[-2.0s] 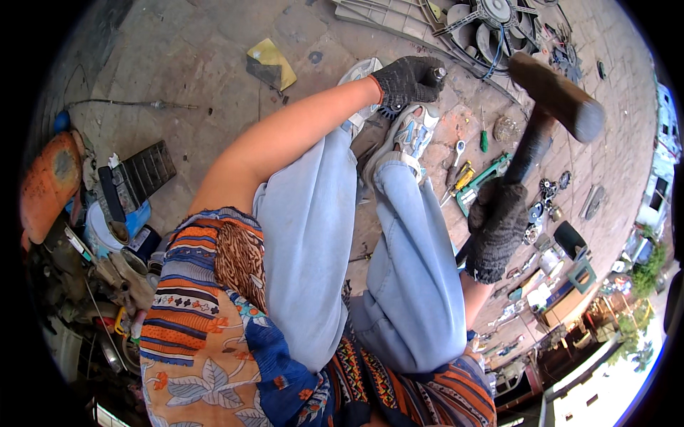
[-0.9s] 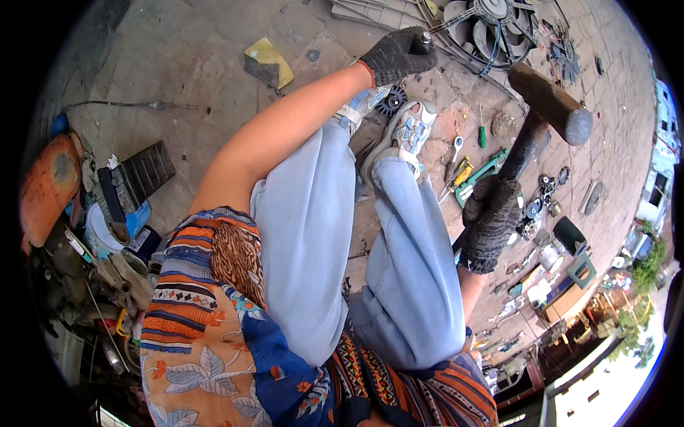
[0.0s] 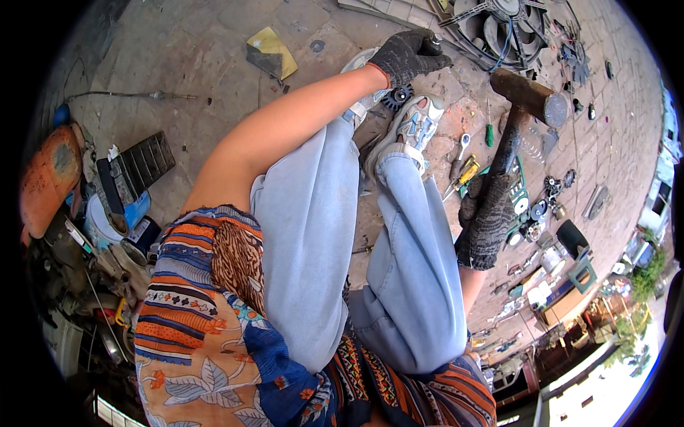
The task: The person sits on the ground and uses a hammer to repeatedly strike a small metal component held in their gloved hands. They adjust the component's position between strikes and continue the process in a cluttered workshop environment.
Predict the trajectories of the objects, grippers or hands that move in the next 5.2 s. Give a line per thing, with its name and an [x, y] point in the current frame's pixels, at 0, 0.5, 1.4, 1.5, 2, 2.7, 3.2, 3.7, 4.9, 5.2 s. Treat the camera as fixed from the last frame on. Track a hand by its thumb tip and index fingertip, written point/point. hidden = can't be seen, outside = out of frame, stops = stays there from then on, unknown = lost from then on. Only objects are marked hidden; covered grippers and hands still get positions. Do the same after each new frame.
rusty short sledgehammer: [515, 124] [513, 122] [505, 137] [470, 132] [538, 137] [530, 133] [524, 131] [522, 129] [509, 139] [525, 129]
steel shaft with shiny tip: [434, 43] [434, 44] [447, 91] [433, 97] [426, 35] [429, 44] [430, 42] [434, 47] [414, 53] [420, 42]
left hand: [445, 65]/[438, 50] [446, 65]/[438, 50] [442, 102]/[440, 89] [438, 105]/[437, 91] [442, 57]/[430, 49] [444, 62]/[430, 56] [444, 62]/[430, 55] [447, 65]/[435, 58] [427, 72]/[416, 68] [437, 61]/[424, 56]
right hand: [503, 174]/[478, 183] [503, 172]/[477, 183] [473, 200]/[475, 199] [465, 194]/[465, 198] [512, 188]/[492, 191] unknown

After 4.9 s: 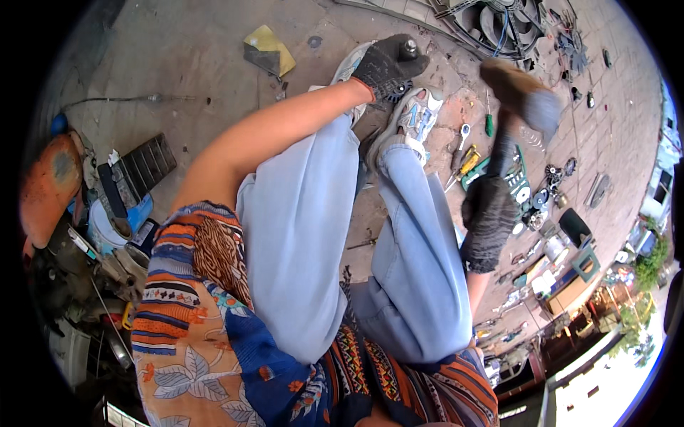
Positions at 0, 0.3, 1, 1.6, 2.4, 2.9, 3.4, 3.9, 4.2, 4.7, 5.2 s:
rusty short sledgehammer: [507, 128] [523, 117] [513, 120] [513, 119] [496, 118] [509, 117] [505, 116] [502, 114] [504, 114] [538, 150] [537, 119]
steel shaft with shiny tip: [409, 46] [415, 35] [417, 38] [418, 39] [420, 51] [419, 36] [421, 40] [425, 43] [428, 45] [440, 87] [422, 42]
left hand: [423, 65]/[412, 61] [433, 54]/[420, 49] [435, 55]/[420, 52] [436, 57]/[420, 52] [430, 72]/[424, 57] [430, 59]/[423, 45] [423, 60]/[423, 47] [425, 64]/[427, 50] [428, 67]/[430, 52] [435, 102]/[439, 88] [427, 64]/[428, 49]
right hand: [471, 187]/[471, 186] [511, 170]/[483, 174] [505, 171]/[479, 178] [505, 169]/[478, 178] [480, 177]/[466, 189] [499, 169]/[477, 179] [500, 169]/[472, 182] [493, 167]/[472, 179] [493, 168]/[473, 178] [477, 196]/[475, 202] [514, 174]/[488, 181]

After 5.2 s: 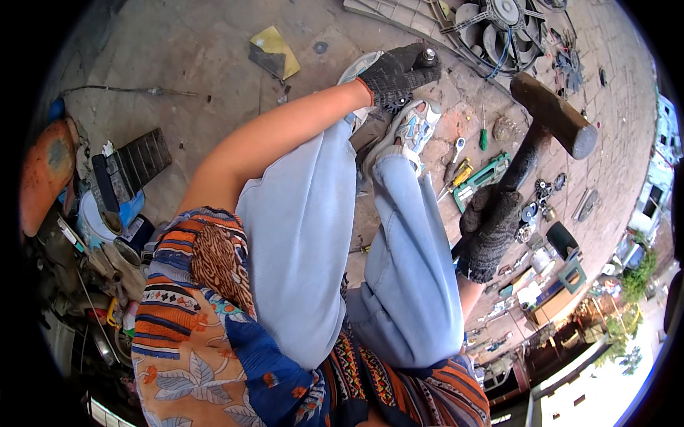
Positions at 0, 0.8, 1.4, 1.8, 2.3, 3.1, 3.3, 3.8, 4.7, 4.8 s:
rusty short sledgehammer: [535, 139] [512, 141] [510, 141] [509, 139] [507, 139] [536, 160] [464, 151] [518, 144] [508, 154] [507, 154]
steel shaft with shiny tip: [429, 56] [418, 62] [418, 64] [419, 67] [420, 70] [429, 91] [425, 83] [414, 64] [412, 72] [413, 73]
left hand: [433, 77]/[434, 63] [426, 81]/[426, 69] [427, 85]/[426, 71] [426, 86]/[427, 72] [424, 86]/[427, 71] [434, 107]/[435, 93] [431, 119]/[439, 104] [426, 80]/[424, 70] [423, 87]/[423, 76] [424, 88]/[423, 76]
right hand: [510, 190]/[484, 194] [500, 190]/[476, 195] [498, 191]/[473, 197] [499, 190]/[471, 197] [498, 189]/[471, 198] [492, 207]/[477, 218] [451, 216]/[453, 209] [502, 196]/[474, 203] [496, 201]/[470, 209] [496, 201]/[471, 209]

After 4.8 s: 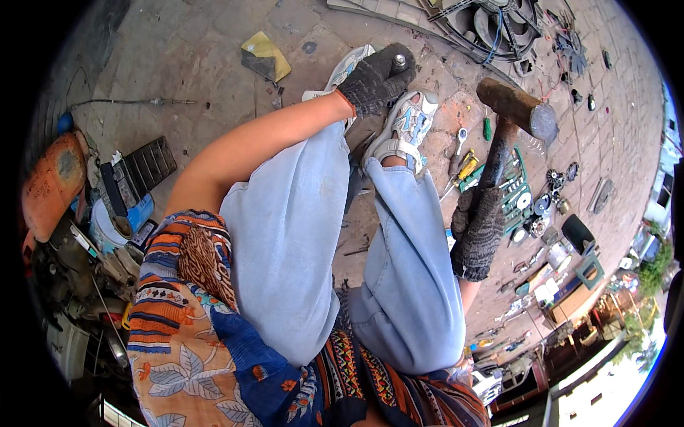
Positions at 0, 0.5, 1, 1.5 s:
rusty short sledgehammer: [503, 137] [501, 132] [502, 135] [472, 162]
steel shaft with shiny tip: [399, 62] [399, 65] [406, 83] [421, 105]
left hand: [411, 77]/[410, 65] [410, 80]/[410, 65] [414, 97]/[417, 79] [422, 109]/[429, 93]
right hand: [494, 188]/[469, 198] [489, 186]/[468, 195] [495, 192]/[465, 206] [464, 207]/[450, 220]

